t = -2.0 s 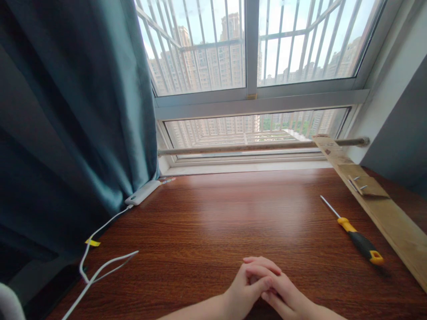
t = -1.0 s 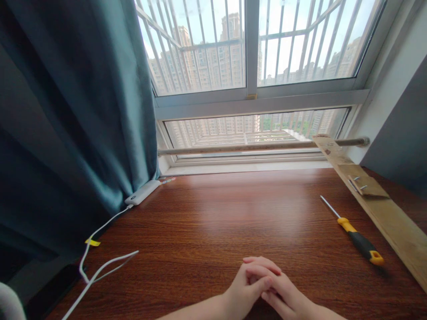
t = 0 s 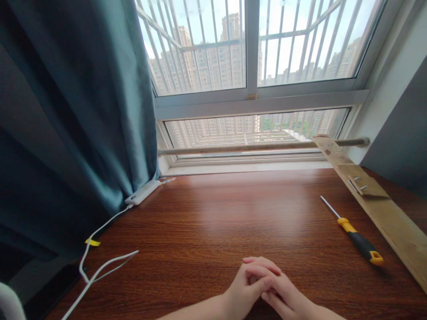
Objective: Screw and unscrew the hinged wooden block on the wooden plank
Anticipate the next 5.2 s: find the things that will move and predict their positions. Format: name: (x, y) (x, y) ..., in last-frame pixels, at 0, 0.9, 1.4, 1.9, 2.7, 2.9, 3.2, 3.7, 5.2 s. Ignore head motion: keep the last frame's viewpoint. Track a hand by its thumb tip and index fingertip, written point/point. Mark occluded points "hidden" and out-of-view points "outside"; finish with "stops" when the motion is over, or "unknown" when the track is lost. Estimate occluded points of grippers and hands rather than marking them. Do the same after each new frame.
long wooden plank: (380, 210) (380, 210) (380, 210) (380, 210) (390, 213) (382, 209) (341, 219) (288, 217) (284, 218)
small wooden block: (367, 184) (367, 184) (367, 184) (367, 184) (374, 183) (367, 179) (328, 186) (281, 186) (258, 186)
left hand: (274, 280)/(281, 275) (256, 262)/(257, 237) outside (340, 314)/(346, 273) (399, 238)/(394, 228) (392, 234)/(368, 216) (354, 250)/(341, 230) (287, 240)/(285, 225) (274, 196)/(266, 188)
right hand: (262, 293)/(247, 273) (265, 296)/(257, 254) unknown

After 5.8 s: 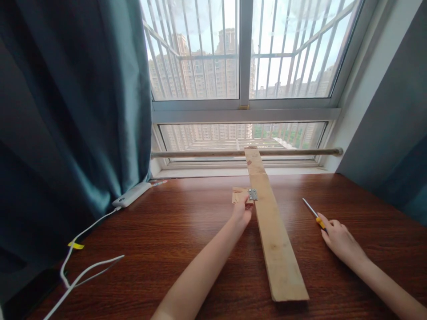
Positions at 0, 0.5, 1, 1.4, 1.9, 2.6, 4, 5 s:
yellow and black screwdriver: (322, 223) (294, 168) (298, 163) (282, 170) (279, 171) (280, 173) stops
small metal screw: (346, 184) (346, 184) (346, 184) (346, 184) (253, 188) (254, 188) hidden hidden
right hand: (325, 230)/(319, 217) (302, 178)/(295, 161) (290, 162)/(291, 172) (274, 170)/(277, 179) (269, 173)/(274, 173) (269, 174)/(277, 177) (269, 176)/(276, 177) (267, 181)/(272, 178)

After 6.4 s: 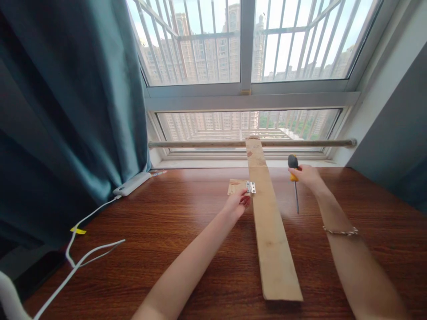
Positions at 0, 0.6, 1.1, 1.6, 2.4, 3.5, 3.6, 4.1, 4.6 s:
yellow and black screwdriver: (294, 174) (284, 198) (281, 196) stops
right hand: (289, 170)/(294, 176) (278, 193)/(285, 194) (252, 182)/(252, 181) (249, 182)/(249, 183) (249, 183)/(249, 182) (249, 183)/(248, 182) (248, 185)/(248, 182) (249, 182)/(248, 183) (260, 171)/(256, 175)

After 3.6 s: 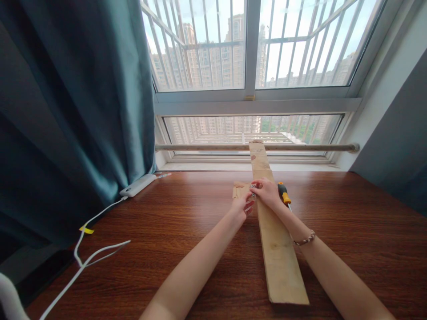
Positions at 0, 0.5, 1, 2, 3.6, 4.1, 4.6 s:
small wooden block: (240, 190) (240, 191) (241, 190) (241, 190) (193, 210) (184, 211) (184, 210)
small metal screw: (252, 191) (252, 190) hidden hidden hidden (200, 213) (194, 213)
left hand: (252, 192)/(250, 193) (251, 191)/(250, 193) (252, 192)/(250, 195) (252, 193)/(251, 195) (193, 222)/(197, 217) (189, 224)/(193, 220) (189, 223)/(192, 218)
right hand: (252, 187)/(252, 185) (253, 185)/(252, 186) (264, 173)/(260, 177) (269, 177)/(269, 182) (195, 206)/(199, 201) (205, 210)/(202, 206) (188, 214)/(187, 212)

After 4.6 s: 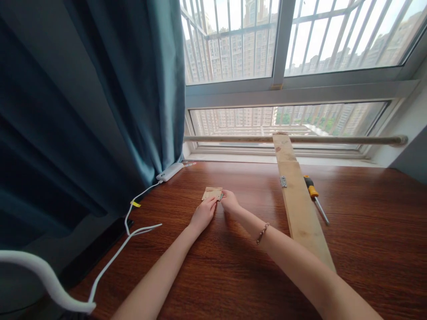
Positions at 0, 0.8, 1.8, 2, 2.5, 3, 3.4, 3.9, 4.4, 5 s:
yellow and black screwdriver: (314, 193) (314, 191) (320, 154) (319, 155) (318, 153) (314, 155) (314, 156) (319, 154) (315, 156) (315, 160)
left hand: (218, 206)/(221, 201) (276, 180)/(276, 184) (282, 182)/(282, 180) stops
right hand: (216, 198)/(215, 196) (309, 188)/(315, 186) (314, 155)/(317, 155) (313, 155)/(317, 155) (310, 156)/(312, 154) (303, 155)/(307, 155) (304, 158)/(310, 159) (312, 150)/(318, 157) (305, 153)/(316, 160) (309, 167)/(308, 163)

